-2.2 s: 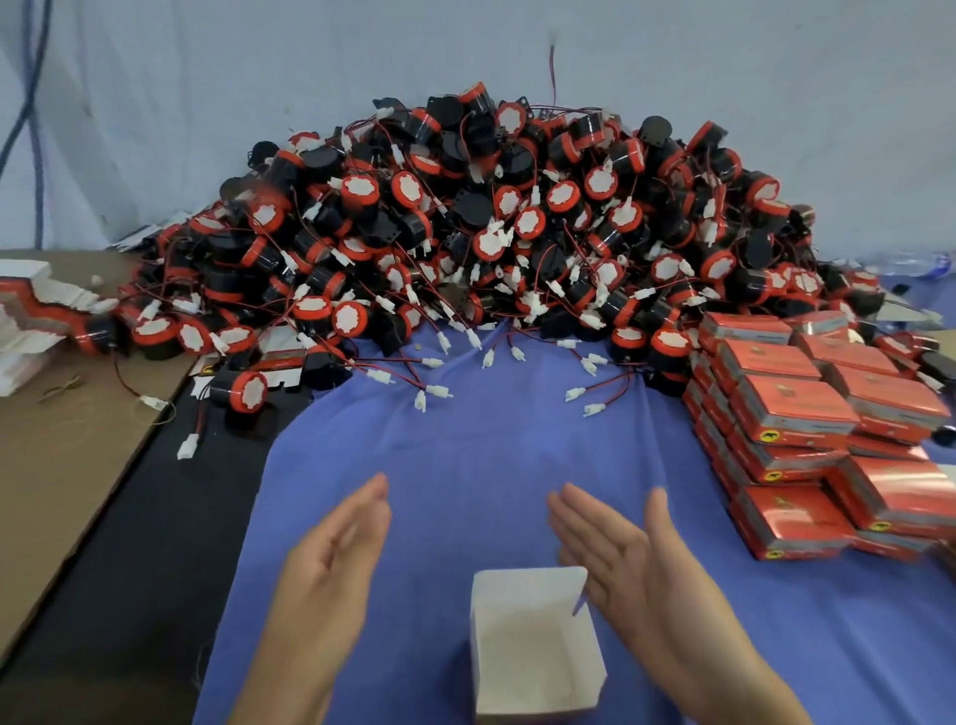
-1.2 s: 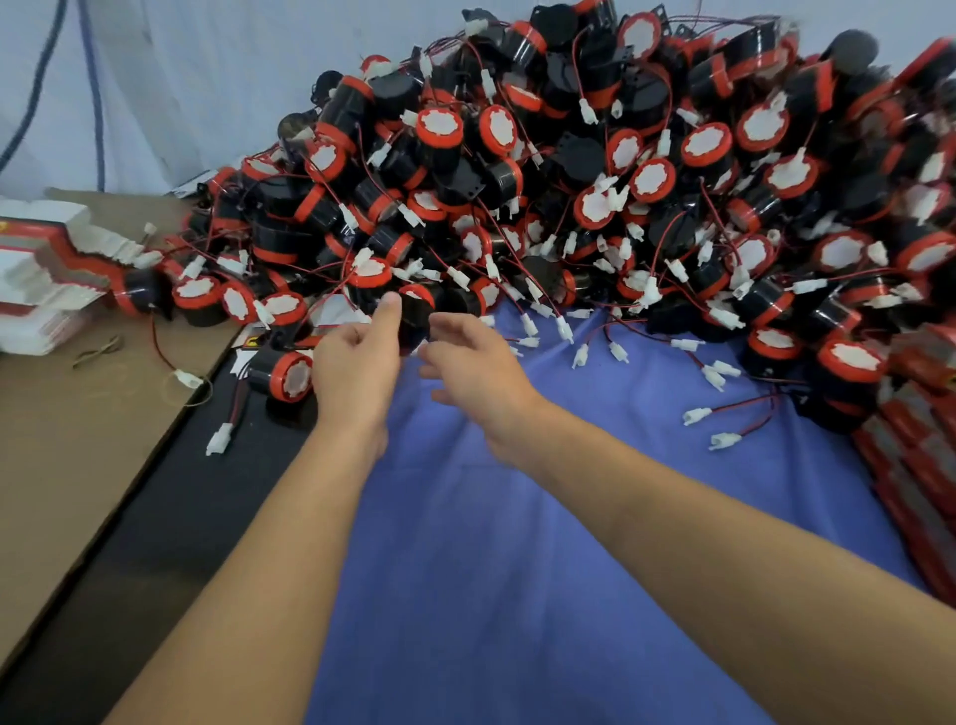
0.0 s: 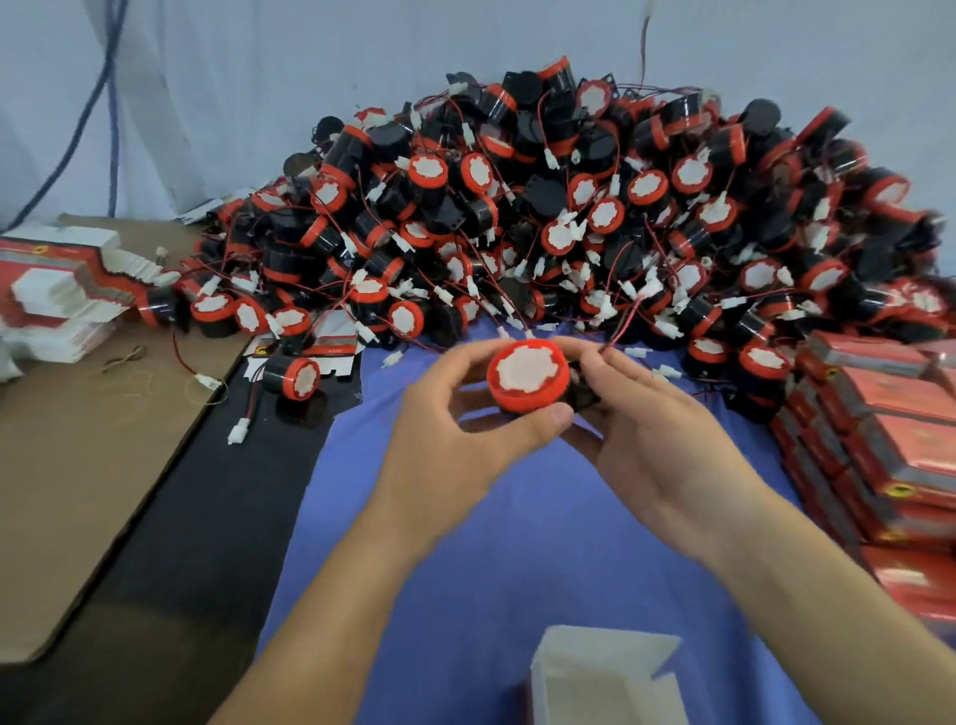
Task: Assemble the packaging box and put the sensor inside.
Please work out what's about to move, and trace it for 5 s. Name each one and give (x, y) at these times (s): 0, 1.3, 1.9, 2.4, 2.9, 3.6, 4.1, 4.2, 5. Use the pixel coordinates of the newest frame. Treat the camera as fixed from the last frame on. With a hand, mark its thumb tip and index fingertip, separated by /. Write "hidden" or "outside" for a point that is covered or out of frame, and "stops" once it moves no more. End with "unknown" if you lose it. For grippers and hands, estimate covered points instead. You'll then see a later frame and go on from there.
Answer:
red packaging box: (605, 688) (583, 676) (586, 656) (574, 661) (577, 657) (579, 650) (575, 652) (577, 653) (587, 652)
red and black wired sensor: (529, 377) outside outside outside outside outside outside outside outside
left hand: (571, 420)/(526, 346) outside outside (553, 715)/(541, 675) (520, 693)/(547, 622) (538, 662)/(553, 662) (548, 708)/(557, 689) (548, 705)/(554, 702) (564, 698)/(555, 666)
right hand: (584, 354)/(540, 350) (629, 682)/outside (615, 686)/(610, 701) (592, 691)/(572, 680) (592, 693)/(575, 660) (603, 703)/(570, 644) (605, 696)/(571, 682) (608, 696)/(578, 691) (617, 698)/(649, 713)

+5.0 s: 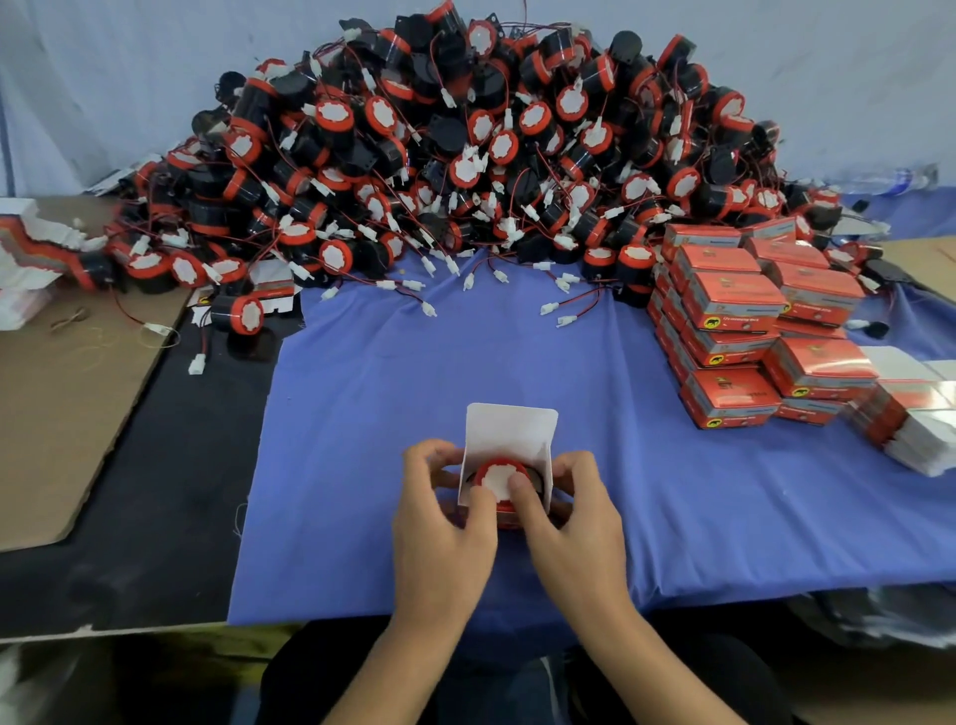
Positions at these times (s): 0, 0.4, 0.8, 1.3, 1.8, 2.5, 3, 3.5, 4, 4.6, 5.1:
red packaging box: (505, 472) (500, 485) (497, 497) (495, 497) (488, 499) (485, 498) (485, 497) (651, 430) (749, 369) stops
red and black wired sensor: (502, 481) (498, 509) hidden hidden hidden hidden hidden hidden hidden hidden hidden
red packaging box: (917, 395) (917, 395) (917, 395) (917, 395) (917, 395) (917, 395) (917, 395) (917, 395) (917, 395) (938, 398) (925, 398)
left hand: (479, 482)/(465, 453) (478, 481)/(447, 420) (489, 529)/(481, 471) (485, 524)/(470, 503) (475, 506)/(477, 488) (456, 532)/(467, 504) (457, 545)/(476, 518) (608, 461)/(619, 421) (715, 421)/(715, 359) (940, 421)/outside (942, 409)/(920, 402)
right hand: (514, 473)/(537, 481) (526, 481)/(537, 477) (518, 521)/(513, 470) (531, 514)/(516, 480) (526, 506)/(511, 476) (508, 520)/(499, 487) (541, 559)/(510, 494) (684, 481)/(700, 425) (748, 425)/(788, 382) outside outside

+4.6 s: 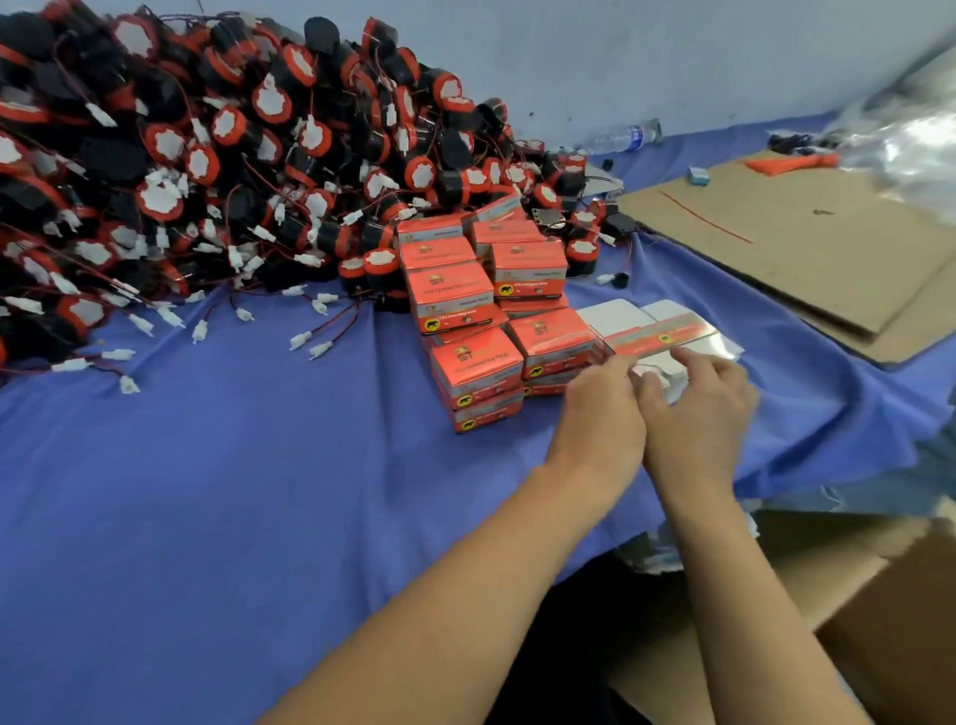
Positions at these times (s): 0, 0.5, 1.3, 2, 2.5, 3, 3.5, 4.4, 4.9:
red packaging box: (660, 336) (657, 336) (465, 412) (265, 550) (200, 630) (169, 646) (188, 679) (204, 682) (149, 699)
left hand: (628, 376)/(646, 354) (640, 357)/(625, 355) (351, 478)/(358, 425) outside/(28, 622) outside outside outside outside outside
right hand: (654, 374)/(673, 351) (657, 372)/(664, 359) (440, 488)/(459, 402) outside/(97, 626) outside outside (99, 722)/outside outside outside

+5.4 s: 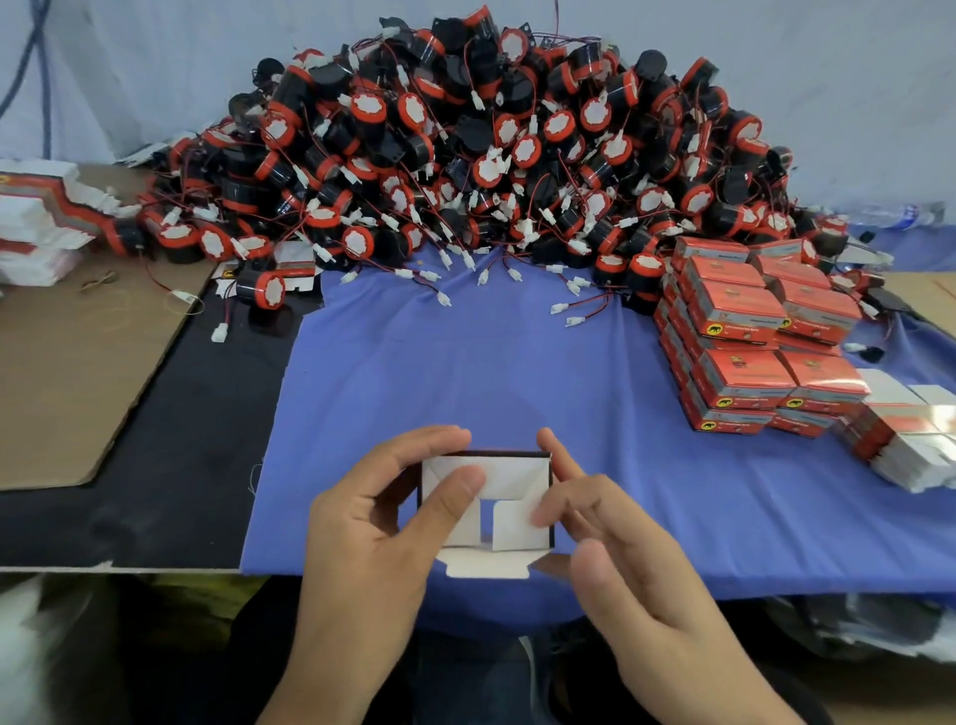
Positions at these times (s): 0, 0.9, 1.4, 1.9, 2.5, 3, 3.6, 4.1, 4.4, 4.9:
red packaging box: (487, 508) (495, 488) (523, 501) (507, 478) stops
red and black wired sensor: (647, 271) (647, 271) (647, 271) (647, 271) (647, 271) (647, 271) (642, 267) (548, 253) (507, 297) (509, 427)
left hand: (472, 480)/(463, 436) (475, 501)/(486, 432) (485, 492)/(508, 457) (541, 536)/(509, 420) (518, 505)/(463, 413) (571, 281)/(583, 267) (631, 283)/(629, 257) (561, 274)/(544, 238) (526, 319)/(511, 267) (523, 462)/(521, 403)
right hand: (547, 543)/(536, 533) (477, 518)/(572, 438) (499, 516)/(573, 429) (483, 544)/(482, 400) (574, 526)/(551, 460) (593, 317)/(632, 289) (605, 291)/(644, 268) (580, 294)/(579, 291) (582, 274)/(562, 275) (572, 376)/(570, 367)

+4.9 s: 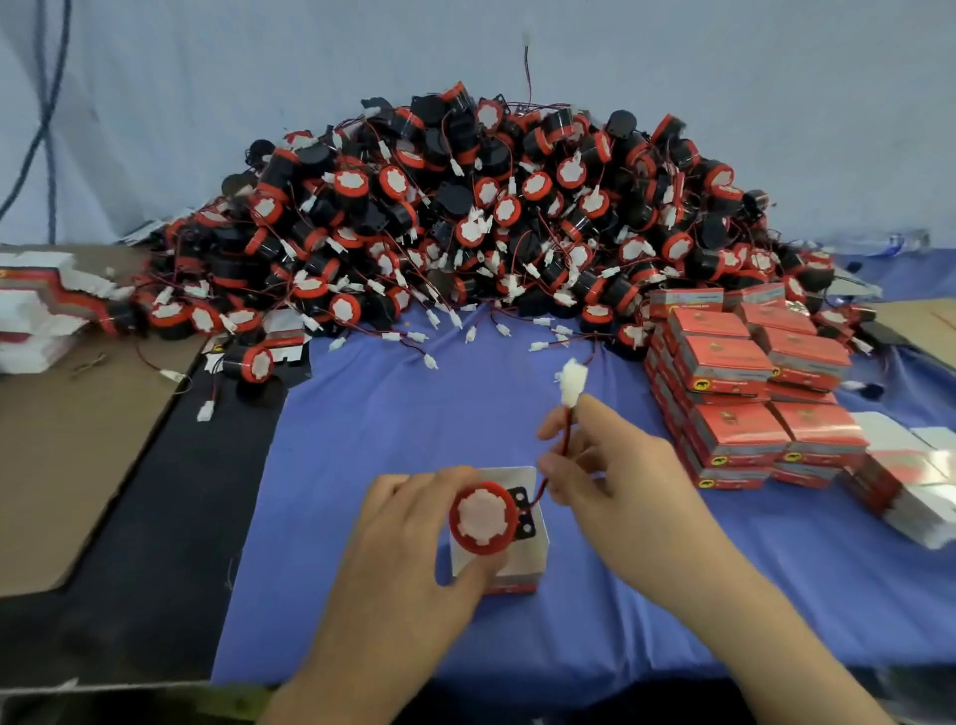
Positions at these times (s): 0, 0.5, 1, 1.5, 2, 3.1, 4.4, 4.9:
red packaging box: (505, 546) (505, 546) (491, 519) (482, 529) (480, 525) (480, 523) (468, 528) (473, 530)
red and black wired sensor: (484, 517) (479, 545) (467, 549) (472, 550) (470, 552) (470, 555) (465, 539) (467, 557)
left hand: (502, 552)/(494, 490) (482, 565)/(478, 551) (480, 590)/(495, 567) (430, 520)/(390, 476) (440, 508)/(443, 463) (443, 566)/(427, 558) (434, 537)/(437, 486) (440, 536)/(460, 516)
right hand: (547, 456)/(543, 450) (522, 488)/(518, 503) (471, 509)/(469, 512) (487, 543)/(454, 514) (480, 552)/(453, 517) (487, 542)/(458, 522) (495, 535)/(505, 522) (495, 539)/(502, 505)

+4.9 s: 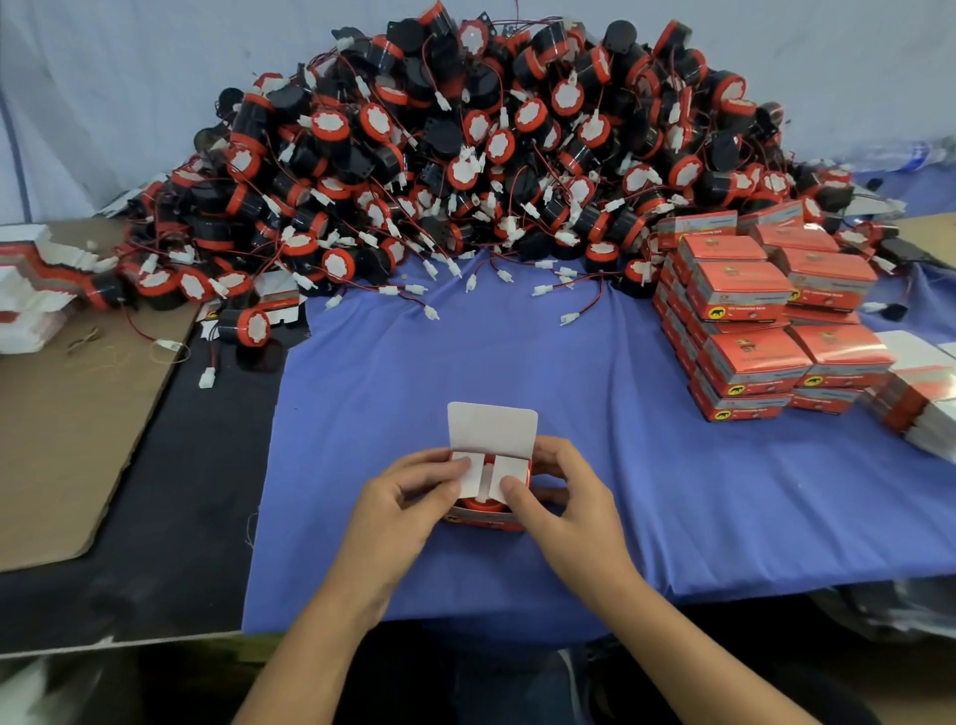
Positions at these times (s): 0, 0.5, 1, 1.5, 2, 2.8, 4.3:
red packaging box: (488, 478) (488, 476) (489, 481) (485, 486) (486, 483) (487, 478) (753, 325)
red and black wired sensor: (484, 501) (479, 481) (487, 502) hidden hidden hidden hidden
left hand: (455, 483)/(474, 462) (456, 490)/(451, 441) (462, 479)/(443, 417) (468, 507)/(467, 459) (466, 494)/(468, 471) (455, 529)/(466, 492) (759, 370)/(769, 308)
right hand: (511, 482)/(516, 448) (512, 478)/(515, 449) (517, 480)/(517, 445) (509, 500)/(505, 459) (508, 493)/(502, 460) (519, 500)/(515, 482) (778, 366)/(825, 308)

